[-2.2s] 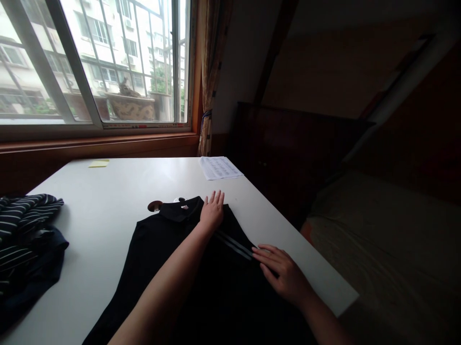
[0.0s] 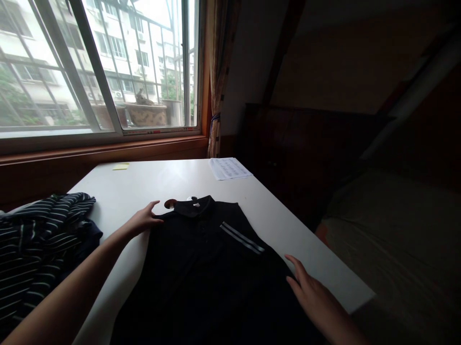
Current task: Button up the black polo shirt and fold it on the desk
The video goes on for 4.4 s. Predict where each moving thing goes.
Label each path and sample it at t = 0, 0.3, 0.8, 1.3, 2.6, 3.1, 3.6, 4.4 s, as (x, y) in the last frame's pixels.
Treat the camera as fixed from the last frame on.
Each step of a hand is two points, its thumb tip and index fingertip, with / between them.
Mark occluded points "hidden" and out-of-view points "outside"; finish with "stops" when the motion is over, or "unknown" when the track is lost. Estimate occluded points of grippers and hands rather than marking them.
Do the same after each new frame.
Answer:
black polo shirt: (210, 278) (201, 277) (192, 267) (194, 265) (211, 271) (213, 274) (209, 268) (199, 258)
left hand: (164, 220)/(160, 202) (153, 216)/(147, 201) (125, 209)/(117, 203) (125, 209)/(119, 203) outside/(101, 285) (159, 237)/(164, 231) (150, 223)/(154, 215) (131, 221)/(136, 210)
right hand: (291, 277)/(285, 258) (277, 261)/(271, 246) (235, 217)/(237, 205) (262, 246)/(262, 227) (275, 208)/(273, 202) (272, 228)/(273, 223) (264, 221)/(264, 214) (241, 204)/(241, 198)

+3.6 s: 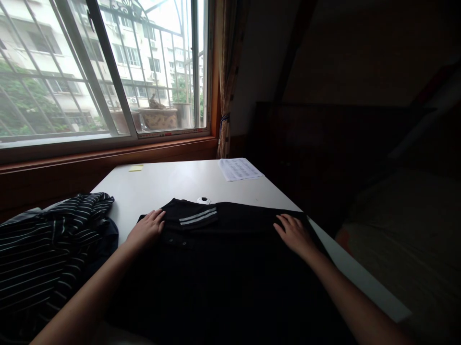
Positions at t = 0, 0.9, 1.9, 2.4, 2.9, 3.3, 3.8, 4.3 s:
black polo shirt: (220, 270) (210, 259) (216, 264) (219, 271) (224, 273) (224, 271) (216, 263) (213, 252)
left hand: (162, 223)/(166, 215) (145, 220)/(149, 210) unknown
right hand: (276, 225)/(277, 217) (252, 206)/(252, 200) (302, 258)/(305, 242) (317, 257)/(314, 243) unknown

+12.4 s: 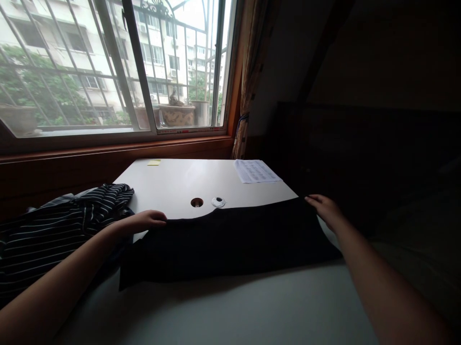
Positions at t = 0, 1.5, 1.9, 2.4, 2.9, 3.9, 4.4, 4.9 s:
black polo shirt: (230, 242) (229, 238) (226, 246) (222, 261) (227, 260) stops
left hand: (169, 224)/(169, 225) (136, 277)/(124, 246) (117, 287)/(118, 257) (142, 304)/(153, 270) (170, 304)/(179, 272) (189, 270)/(188, 244) (200, 294)/(208, 264) (209, 320)/(228, 289)
right hand: (306, 198)/(306, 197) (237, 265)/(228, 259) (247, 267)/(239, 272) (230, 271)/(221, 264) (191, 263)/(186, 240) (247, 229)/(242, 216) (310, 229)/(306, 219) (296, 251)/(291, 231)

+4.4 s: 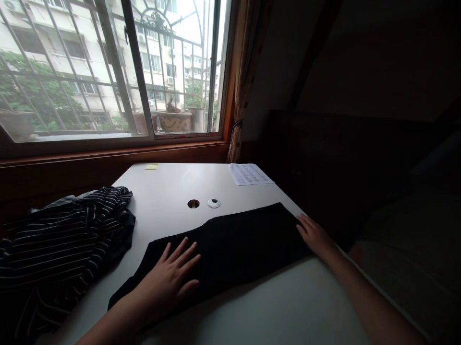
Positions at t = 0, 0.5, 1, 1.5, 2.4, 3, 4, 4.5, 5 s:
left hand: (197, 284)/(204, 258) (205, 308)/(222, 279) (242, 308)/(249, 272) (248, 312)/(253, 273) (241, 299)/(251, 272) (242, 295)/(252, 271) (209, 255)/(211, 233) (201, 254)/(205, 234) unknown
right hand: (298, 226)/(295, 217) (285, 246)/(281, 228) (275, 230)/(271, 216) (257, 218)/(256, 206) (279, 203)/(278, 204) (279, 202)/(279, 204) (267, 216)/(264, 209) (273, 211)/(273, 203) (275, 209)/(277, 201)

